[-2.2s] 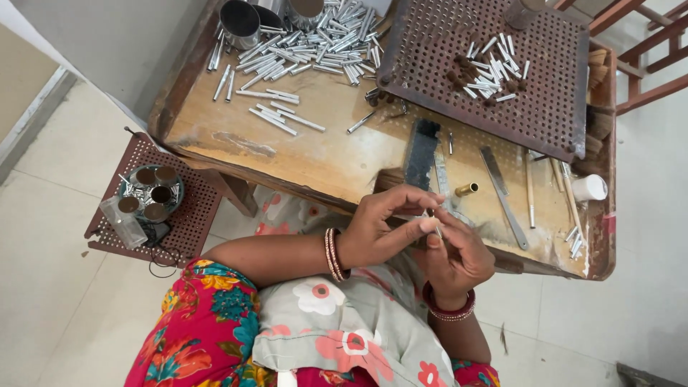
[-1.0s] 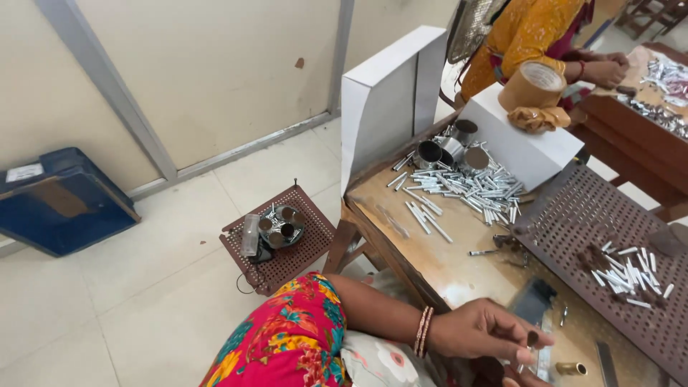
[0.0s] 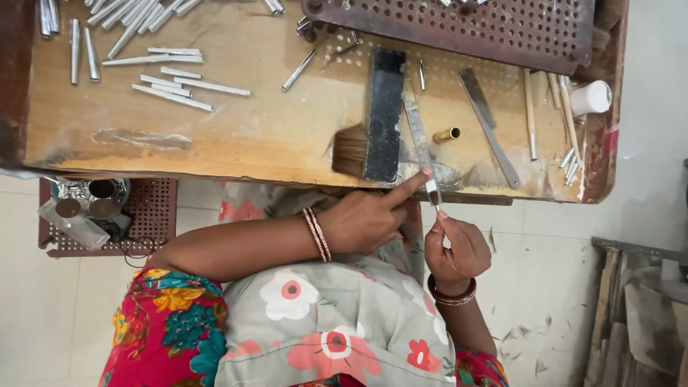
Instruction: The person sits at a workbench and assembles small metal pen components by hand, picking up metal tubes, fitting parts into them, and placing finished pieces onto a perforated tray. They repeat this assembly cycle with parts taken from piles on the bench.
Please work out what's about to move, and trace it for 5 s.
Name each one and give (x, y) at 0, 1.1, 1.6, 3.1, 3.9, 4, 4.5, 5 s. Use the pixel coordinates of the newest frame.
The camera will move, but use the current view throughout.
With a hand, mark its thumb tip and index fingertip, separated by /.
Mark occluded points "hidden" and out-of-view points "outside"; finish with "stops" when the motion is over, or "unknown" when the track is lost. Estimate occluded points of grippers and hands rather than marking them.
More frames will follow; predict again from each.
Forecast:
small brass cylinder cup: (446, 135) (446, 135) (446, 135) (446, 135) (446, 135) (446, 135) (456, 129) (468, 121)
small tuft of brown bristles: hidden hidden (361, 161) (408, 185) (459, 174) (479, 141) (465, 128) hidden
left hand: (392, 235)/(385, 223) (376, 181)/(381, 103) (322, 133)/(299, 83) (402, 195)/(393, 193) (407, 189)/(400, 189) (406, 232)/(398, 220) (459, 125)/(481, 78) (457, 129)/(493, 39)
right hand: (443, 220)/(442, 214) (385, 172)/(394, 153) (362, 168)/(367, 163) (409, 193)/(417, 183) (471, 178)/(468, 175) (492, 139)/(488, 141) (473, 119)/(473, 122) (428, 174)/(473, 116)

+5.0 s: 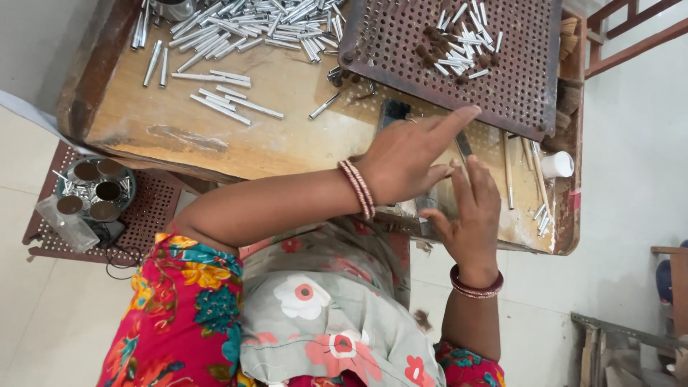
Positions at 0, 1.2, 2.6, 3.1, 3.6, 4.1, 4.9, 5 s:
small brass cylinder cup: (451, 168) (455, 182) (440, 182) stops
small tuft of brown bristles: hidden (454, 177) (462, 176) (448, 209) (431, 208) (473, 212) (439, 220) (435, 221)
left hand: (443, 174)/(470, 107) (355, 154)/(347, 170) (370, 176)/(362, 154) (437, 208)/(431, 213) (427, 209)/(420, 213) (300, 40)/(302, 41) (413, 239)/(416, 236) (409, 250)/(413, 240)
right hand: (419, 211)/(456, 165) (434, 181)/(449, 179) (482, 177)/(476, 178) (462, 220)/(453, 212) (435, 207)/(439, 204) (484, 217)/(482, 212) (449, 223)/(446, 216) (439, 226)/(439, 217)

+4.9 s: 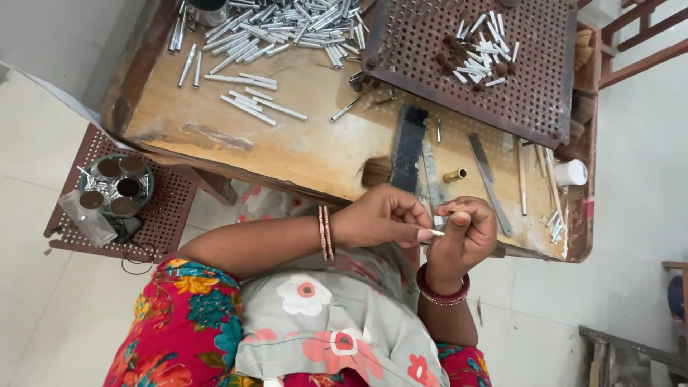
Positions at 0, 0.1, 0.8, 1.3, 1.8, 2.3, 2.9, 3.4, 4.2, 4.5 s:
silver metal ferrule: (433, 232) (427, 228) (431, 214) (421, 214) (417, 214) (432, 218) (394, 167) (393, 147) (399, 162) (408, 177)
thin wooden push rod with metal tip: (521, 177) (521, 177) (521, 177) (521, 177) (521, 177) (521, 177) (522, 165) (526, 174) (430, 209) (470, 166)
small tuft of brown bristles: (451, 213) (447, 213) (443, 217) (438, 218) (435, 216) hidden hidden hidden (389, 144) (402, 167)
left hand: (424, 232)/(426, 229) (419, 242)/(423, 233) (416, 217)/(424, 203) (408, 213)/(415, 203) (411, 215)/(413, 204) (407, 221)/(414, 210) (395, 181)/(397, 174) (390, 153)/(393, 154) (395, 167)/(398, 167) (407, 185)/(407, 183)
right hand: (462, 215)/(458, 209) (452, 217)/(451, 210) (445, 218)/(450, 214) (426, 257)/(457, 196) (430, 279)/(460, 207) (447, 223)/(452, 213) (511, 169)/(515, 167) (526, 204)/(533, 209) (439, 217)/(446, 213) (482, 197)/(493, 186)

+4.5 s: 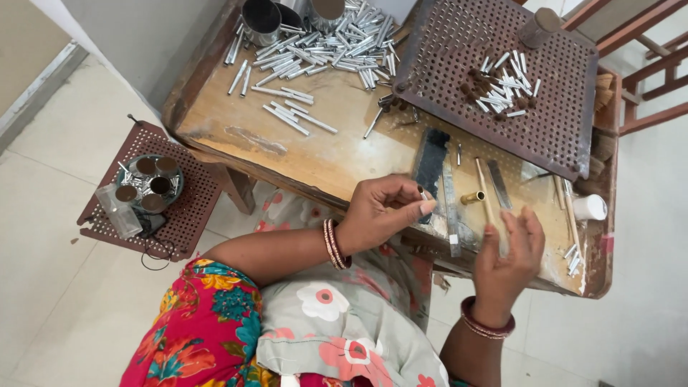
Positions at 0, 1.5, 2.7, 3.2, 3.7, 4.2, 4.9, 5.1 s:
silver metal ferrule: (427, 198) (448, 244) (521, 154) (488, 56) stops
thin wooden push rod with metal tip: (485, 193) (535, 217) stops
small tuft of brown bristles: (420, 189) (450, 233) (517, 138) hidden hidden hidden hidden hidden
small tuft of brown bristles: hidden hidden hidden hidden (399, 198) (400, 197) (439, 214) (447, 219)
left hand: (424, 207)/(424, 204) (440, 250)/(441, 246) (414, 216)/(418, 204) (408, 227)/(417, 181) (387, 184)/(381, 146) (393, 208)/(393, 198) (434, 216)/(429, 215) (443, 221)/(437, 223)
right hand: (496, 224)/(507, 214) (436, 267)/(447, 262) (528, 167)/(524, 160) (417, 221)/(428, 206) (399, 203)/(403, 198) (404, 196)/(410, 198) (433, 224)/(445, 212) (444, 228)/(449, 219)

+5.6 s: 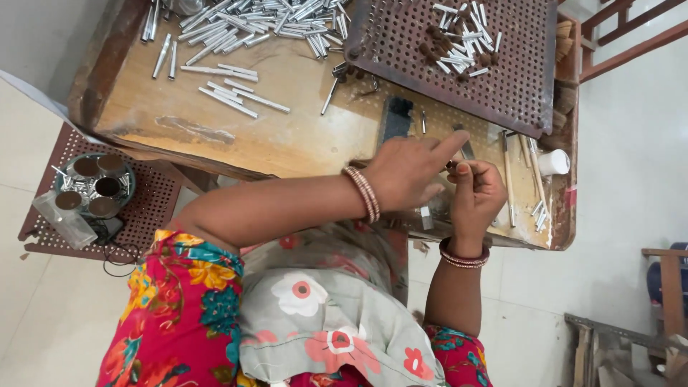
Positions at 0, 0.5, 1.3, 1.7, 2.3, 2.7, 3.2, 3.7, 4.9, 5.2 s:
small tuft of brown bristles: (454, 166) (454, 166) (454, 168) (457, 169) (457, 169) (455, 174) (453, 201) (440, 206) (442, 216) (439, 215)
left hand: (445, 187)/(465, 130) (446, 172)/(464, 139) (364, 145)/(358, 141) (364, 148)/(358, 136) (360, 147)/(357, 138) (359, 158)/(354, 149) (440, 198)/(441, 182) (437, 203)/(430, 204) (421, 232)/(428, 224) (410, 229)/(415, 221)
right hand: (464, 164)/(461, 164) (447, 173)/(461, 155) (441, 169)/(452, 165) (439, 170)/(451, 171) (436, 171)/(447, 172) (452, 169)/(456, 167) (475, 207)/(468, 202) (439, 215)/(444, 197) (459, 216)/(454, 209) (451, 220)/(449, 209)

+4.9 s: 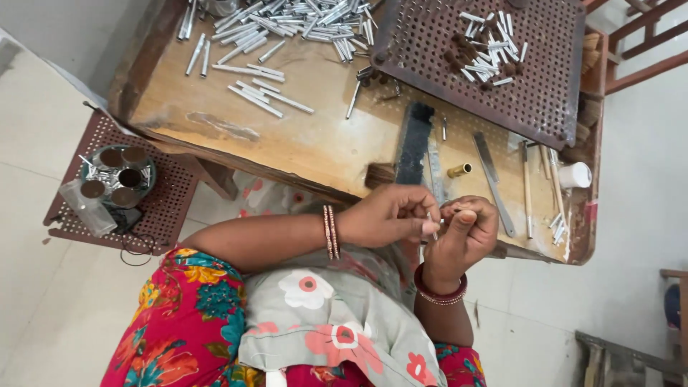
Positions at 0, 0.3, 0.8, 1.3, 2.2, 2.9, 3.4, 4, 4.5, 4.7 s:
silver metal ferrule: (432, 226) (434, 215) (431, 215) (428, 219) (429, 217) (400, 158) (404, 164) (421, 203) (423, 222) (421, 225)
thin wooden push rod with metal tip: (528, 193) (528, 193) (528, 193) (528, 193) (528, 193) (530, 185) (430, 207) (513, 180) stops
small tuft of brown bristles: (451, 214) (448, 213) (440, 220) (440, 219) (440, 219) hidden hidden (418, 191) hidden hidden
left hand: (429, 229)/(437, 222) (419, 227)/(423, 218) (413, 215)/(426, 204) (414, 218)/(422, 211) (419, 221)/(422, 211) (397, 160)/(401, 158) (400, 166)/(402, 165) (418, 206)/(422, 200) (421, 208)/(423, 206) (418, 204)/(418, 210)
right hand: (468, 214)/(463, 208) (460, 217)/(458, 208) (451, 223)/(446, 217) (430, 229)/(443, 214) (438, 258)/(456, 201) (529, 198)/(534, 201) (440, 220)/(450, 218) (456, 212)/(469, 198) (426, 233)/(431, 223) (424, 238)/(430, 229)

